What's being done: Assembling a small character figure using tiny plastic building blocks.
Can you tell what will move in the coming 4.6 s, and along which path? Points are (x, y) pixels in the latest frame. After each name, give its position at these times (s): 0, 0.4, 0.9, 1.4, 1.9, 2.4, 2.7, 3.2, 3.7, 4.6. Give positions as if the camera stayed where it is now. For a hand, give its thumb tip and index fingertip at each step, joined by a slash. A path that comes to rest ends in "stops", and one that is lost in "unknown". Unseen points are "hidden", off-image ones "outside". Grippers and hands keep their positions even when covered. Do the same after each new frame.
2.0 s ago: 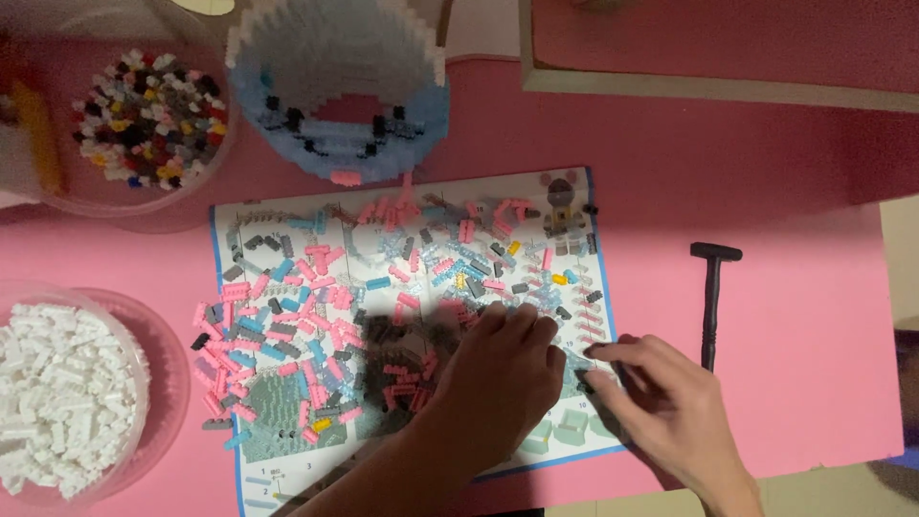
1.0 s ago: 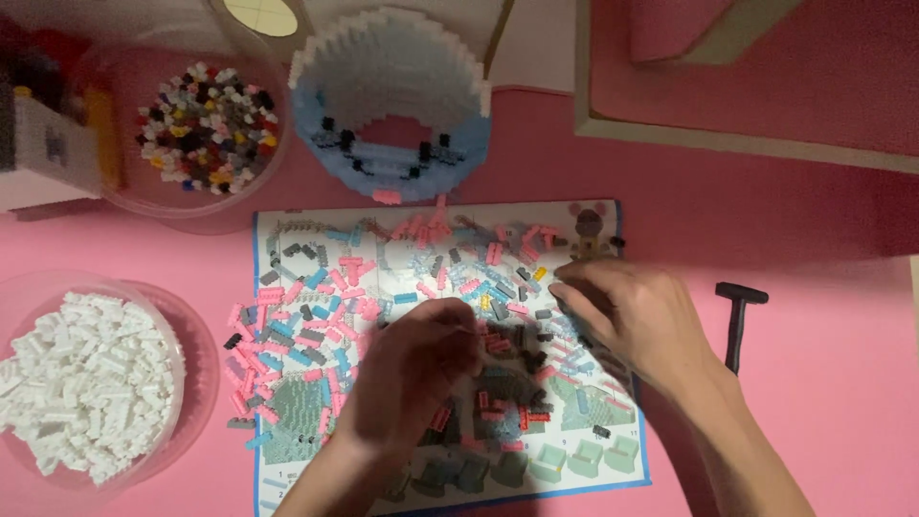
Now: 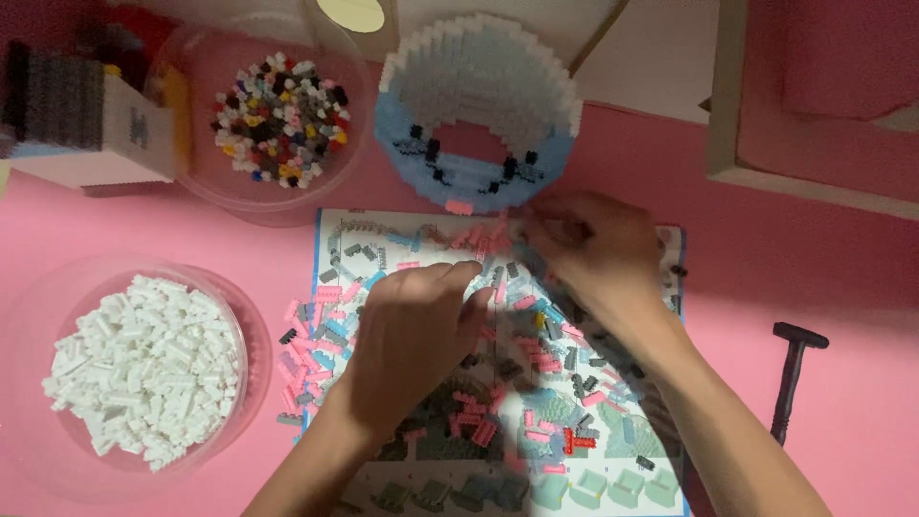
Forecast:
left hand: (482, 290)/(474, 280) (465, 296)/(460, 307) (419, 286)/(436, 312) (475, 292)/(460, 280) (431, 298)/(441, 298) (434, 310)/(445, 313) (497, 332)/(485, 323) (495, 337)/(493, 329) (442, 269)/(464, 314) (487, 303)/(478, 316)
right hand: (533, 214)/(540, 226) (567, 262)/(577, 296) (531, 299)/(538, 285) (680, 229)/(631, 253) (489, 287)/(509, 259) (632, 235)/(630, 243) (576, 317)/(573, 317) (532, 342)/(532, 326) (555, 328)/(549, 345) (549, 345)/(547, 330)

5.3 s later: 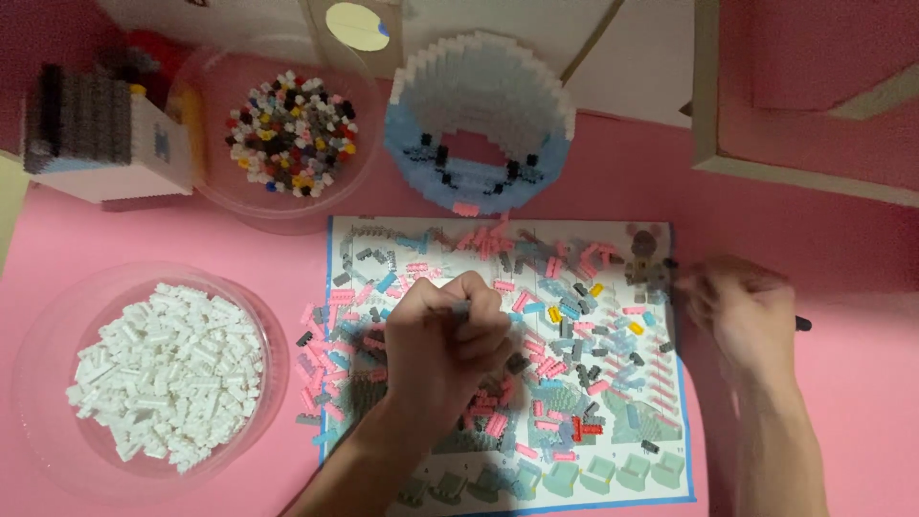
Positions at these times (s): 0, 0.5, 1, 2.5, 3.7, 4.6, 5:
left hand: (462, 297)/(469, 324) (501, 271)/(491, 316) (513, 274)/(496, 287) (541, 258)/(528, 257) (522, 268)/(537, 291) (501, 280)/(530, 284) (530, 279)/(515, 289)
right hand: (709, 265)/(697, 279) (669, 276)/(676, 267) (762, 265)/(752, 265) (608, 268)/(609, 266) (638, 243)/(628, 256) (665, 249)/(648, 236) (667, 249)/(646, 278)

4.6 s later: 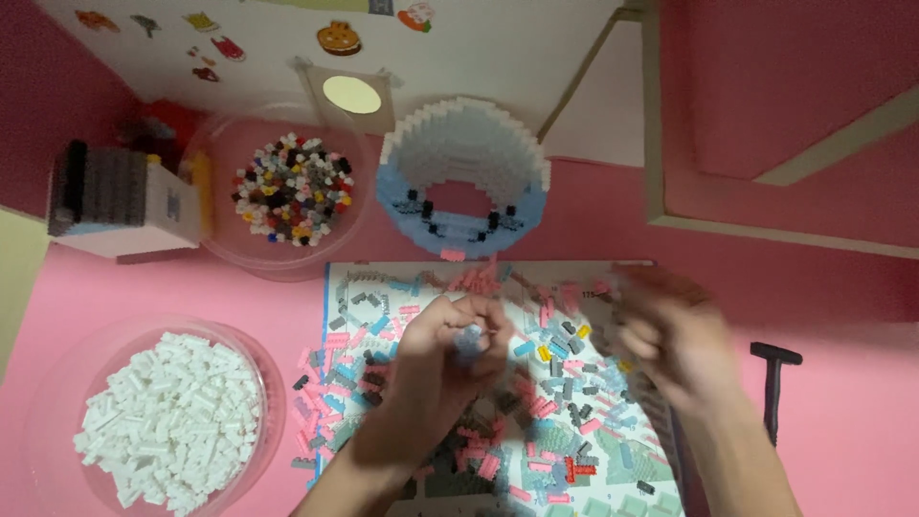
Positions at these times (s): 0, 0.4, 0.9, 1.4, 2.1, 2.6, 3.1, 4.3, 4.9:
bunch of light blue bricks: (470, 339) (461, 340) (451, 341) (442, 342) hidden hidden hidden hidden (502, 389)
left hand: (475, 327)/(502, 330) (511, 320)/(498, 330) (512, 343)/(502, 346) (444, 322)/(441, 334) (528, 354)/(529, 361) (521, 340)/(536, 346) (527, 351)/(505, 369) (620, 434)/(626, 445) (513, 326)/(537, 337)
right hand: (637, 291)/(620, 278) (639, 290)/(621, 319) (542, 341)/(561, 324) (591, 318)/(592, 320) (569, 352)/(570, 335) (761, 472)/(756, 509) (640, 495)/(647, 516) (725, 353)/(728, 393) (577, 440)/(527, 370)

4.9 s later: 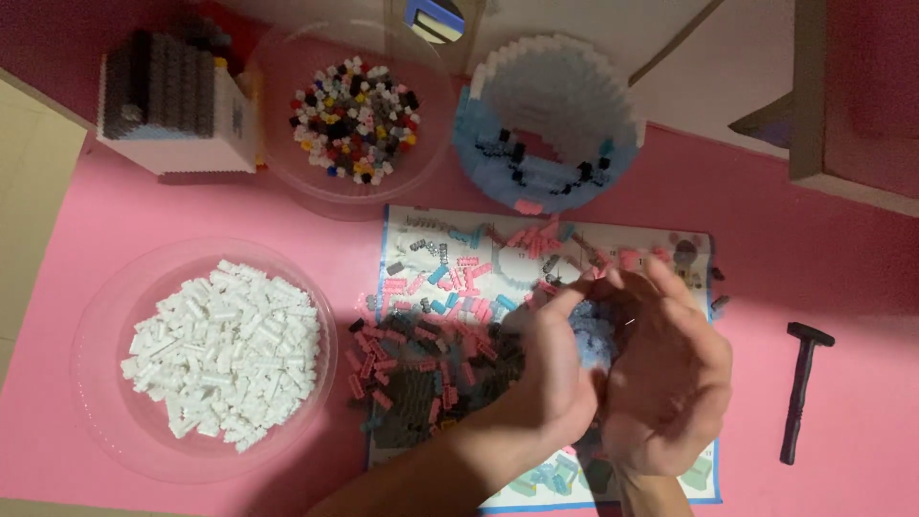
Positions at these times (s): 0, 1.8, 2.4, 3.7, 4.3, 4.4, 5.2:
bunch of light blue bricks: (592, 335) (527, 361) (456, 324) (213, 280) (214, 292) stops
left hand: (584, 279)/(612, 291) (240, 381)/(241, 352) (336, 401)/(294, 315) (342, 399)/(296, 330) (346, 406)/(295, 324) (345, 419)/(294, 319) (201, 446)/(173, 410)
right hand: (717, 378)/(663, 307) (543, 301)/(534, 298) (459, 257)/(448, 274) (157, 218)/(126, 281) (308, 275)/(260, 290) (400, 325)/(361, 315) (681, 367)/(672, 376)

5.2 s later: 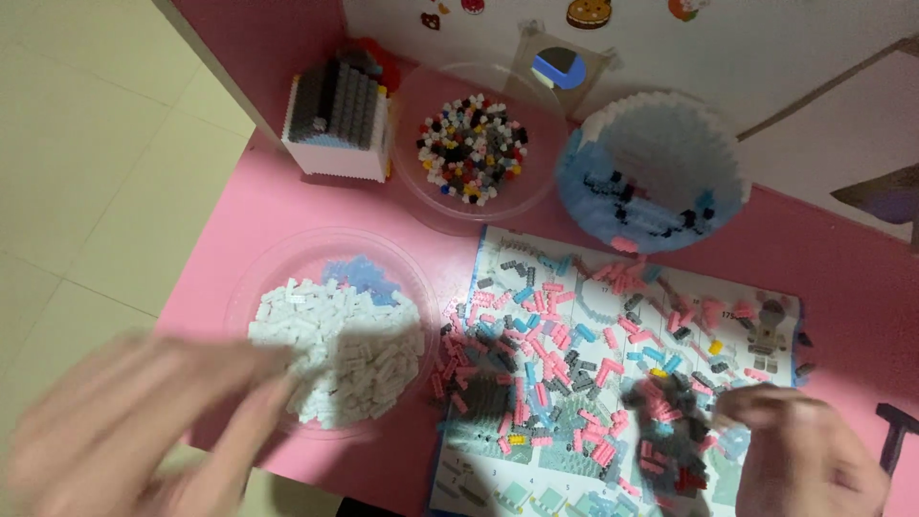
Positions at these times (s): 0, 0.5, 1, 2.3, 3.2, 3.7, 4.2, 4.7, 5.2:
left hand: (312, 401)/(297, 364) (486, 480)/(495, 456) (462, 451)/(459, 422) (445, 360)/(439, 337) (377, 443)/(388, 423) (508, 439)/(532, 438) (510, 409)/(509, 390) (514, 341)/(531, 344) (568, 346)/(590, 357)
right hand: (759, 418)/(749, 425) (547, 371)/(546, 354) (543, 325)/(548, 311) (597, 304)/(567, 300) (531, 320)/(534, 313) (750, 375)/(731, 386) (541, 429)/(551, 405) (566, 413)/(569, 390) (683, 434)/(677, 410)

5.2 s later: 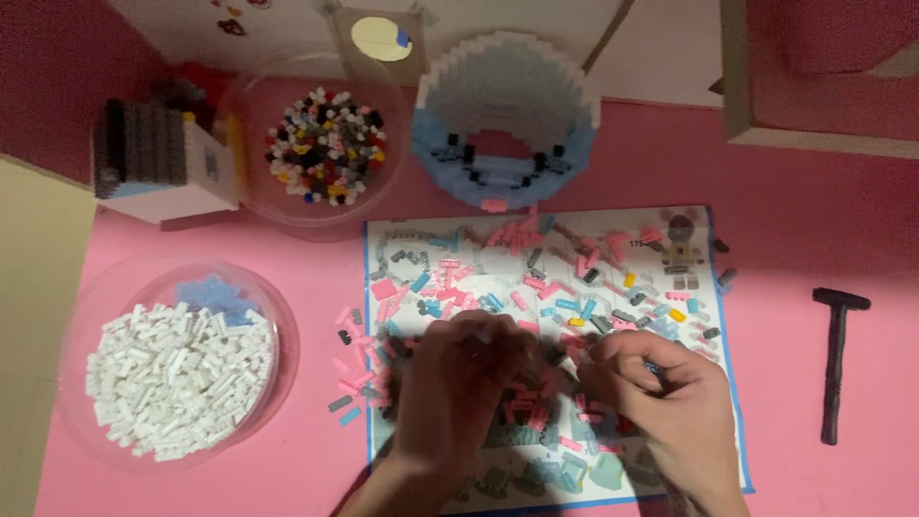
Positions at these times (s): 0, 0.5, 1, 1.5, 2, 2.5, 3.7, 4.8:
left hand: (460, 325)/(481, 331) (570, 350)/(584, 341) (546, 369)/(551, 356) (507, 333)/(539, 359) (523, 373)/(519, 345) (549, 368)/(544, 338) (605, 341)/(614, 316) (573, 297)/(573, 310)
right hand: (607, 378)/(595, 355) (589, 376)/(596, 377) (572, 408)/(589, 381) (518, 446)/(539, 399) (547, 339)/(553, 319) (776, 336)/(728, 329) (773, 274)/(745, 304) (675, 344)/(659, 303)

